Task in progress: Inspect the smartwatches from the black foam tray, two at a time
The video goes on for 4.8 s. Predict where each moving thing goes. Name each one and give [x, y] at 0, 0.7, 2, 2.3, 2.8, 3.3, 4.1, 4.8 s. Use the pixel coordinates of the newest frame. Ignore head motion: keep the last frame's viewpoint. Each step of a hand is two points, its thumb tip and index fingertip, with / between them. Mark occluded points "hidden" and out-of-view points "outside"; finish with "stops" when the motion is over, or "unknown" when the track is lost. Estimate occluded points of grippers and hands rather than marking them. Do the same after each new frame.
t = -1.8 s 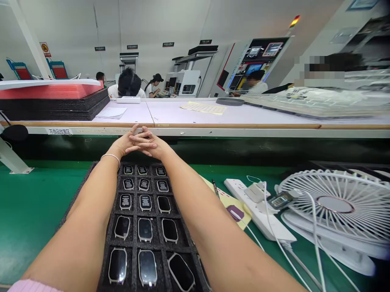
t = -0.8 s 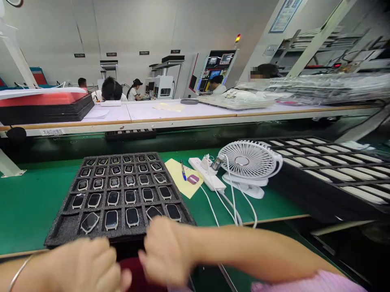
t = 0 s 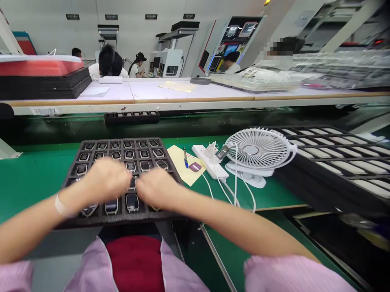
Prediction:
silver smartwatch with black screen: [145, 165] [145, 165] [130, 148] [110, 151] [111, 162] [110, 164] stops
silver smartwatch with black screen: [161, 164] hidden [161, 154] [125, 151] [121, 161] stops
left hand: [125, 180]/[119, 185] [114, 138]/[110, 137] [139, 152]/[131, 150] [118, 150]/[114, 150] [116, 164]/[115, 157] stops
right hand: [140, 187]/[143, 189] [154, 135]/[152, 136] [157, 152]/[157, 155] [126, 150]/[124, 149] [121, 161]/[119, 157] stops

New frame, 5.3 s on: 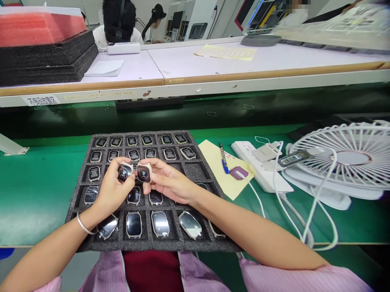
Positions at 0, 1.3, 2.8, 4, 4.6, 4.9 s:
silver smartwatch with black screen: [125, 171] [125, 173] [133, 168] [131, 170] [134, 171] [135, 172]
silver smartwatch with black screen: [144, 173] [145, 175] [149, 169] stops
left hand: [133, 174]/[130, 162] [134, 177]/[132, 163] [136, 170]/[131, 159] [137, 171]/[129, 162] [133, 166]/[132, 163] [136, 172]/[133, 164]
right hand: [151, 177]/[142, 165] [150, 178]/[142, 167] [148, 174]/[143, 161] [148, 176]/[144, 161] [149, 166]/[146, 162] [147, 171]/[146, 163]

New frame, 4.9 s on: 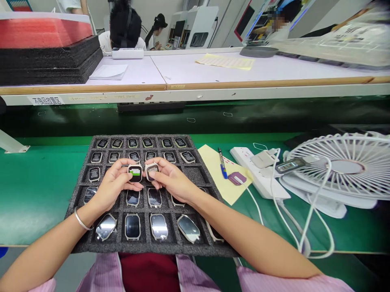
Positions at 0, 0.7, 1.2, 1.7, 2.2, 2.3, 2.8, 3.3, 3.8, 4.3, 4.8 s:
silver smartwatch with black screen: [135, 173] [134, 172] [133, 171] hidden hidden [112, 259] [131, 155] [130, 157] [132, 159] stops
silver smartwatch with black screen: [152, 171] [151, 172] [150, 172] [153, 177] hidden hidden [148, 153] [152, 156] [150, 159] stops
right hand: [147, 173]/[146, 164] [148, 175]/[144, 164] [149, 178]/[144, 164] [164, 191]/[144, 162] unknown

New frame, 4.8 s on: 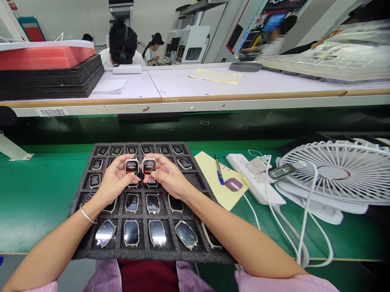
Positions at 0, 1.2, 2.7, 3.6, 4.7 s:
silver smartwatch with black screen: [132, 167] [132, 168] [135, 170] [126, 71] [120, 137]
silver smartwatch with black screen: [149, 166] [150, 167] [151, 168] [173, 52] [158, 142]
left hand: [139, 173]/[133, 156] [138, 177]/[133, 159] [135, 174]/[136, 158] [132, 86]/[125, 39] [133, 146]/[125, 111]
right hand: [149, 174]/[146, 157] [150, 176]/[145, 159] [149, 173]/[148, 160] [168, 69]/[161, 47] [157, 146]/[145, 115]

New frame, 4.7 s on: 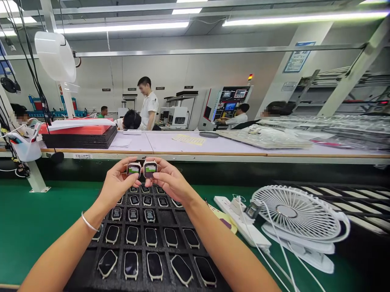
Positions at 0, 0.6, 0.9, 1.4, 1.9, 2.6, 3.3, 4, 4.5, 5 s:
silver smartwatch with black screen: [134, 170] [135, 174] [135, 173] [135, 181] [134, 189] [173, 215] [168, 219] [168, 219] hidden hidden
silver smartwatch with black screen: [150, 170] [151, 172] [150, 173] [162, 185] [174, 196] [187, 209] [187, 214] [186, 218] stops
silver smartwatch with black screen: [97, 233] [97, 233] [97, 233] [97, 233] [97, 233] [97, 233] [102, 223] [107, 211] [136, 199] [134, 204]
silver smartwatch with black screen: [112, 234] [112, 234] [112, 234] [112, 234] [112, 234] [112, 234] [112, 234] [116, 237] [145, 201] [146, 203]

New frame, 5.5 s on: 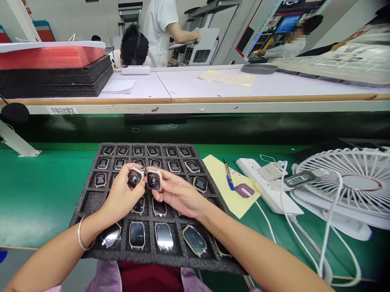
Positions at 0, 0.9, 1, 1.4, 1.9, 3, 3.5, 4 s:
silver smartwatch with black screen: [135, 178] [134, 180] [133, 180] [134, 182] [135, 182] [133, 181] [140, 178] [142, 181]
silver smartwatch with black screen: [154, 180] [158, 184] [158, 184] [158, 185] [158, 185] [158, 185] [160, 177] [162, 179]
right hand: [160, 182]/[147, 169] [162, 187]/[149, 172] [163, 187]/[150, 172] [163, 187]/[149, 173] [163, 187]/[150, 173] [164, 187]/[151, 173] [162, 175]/[154, 165] [159, 183]/[156, 171]

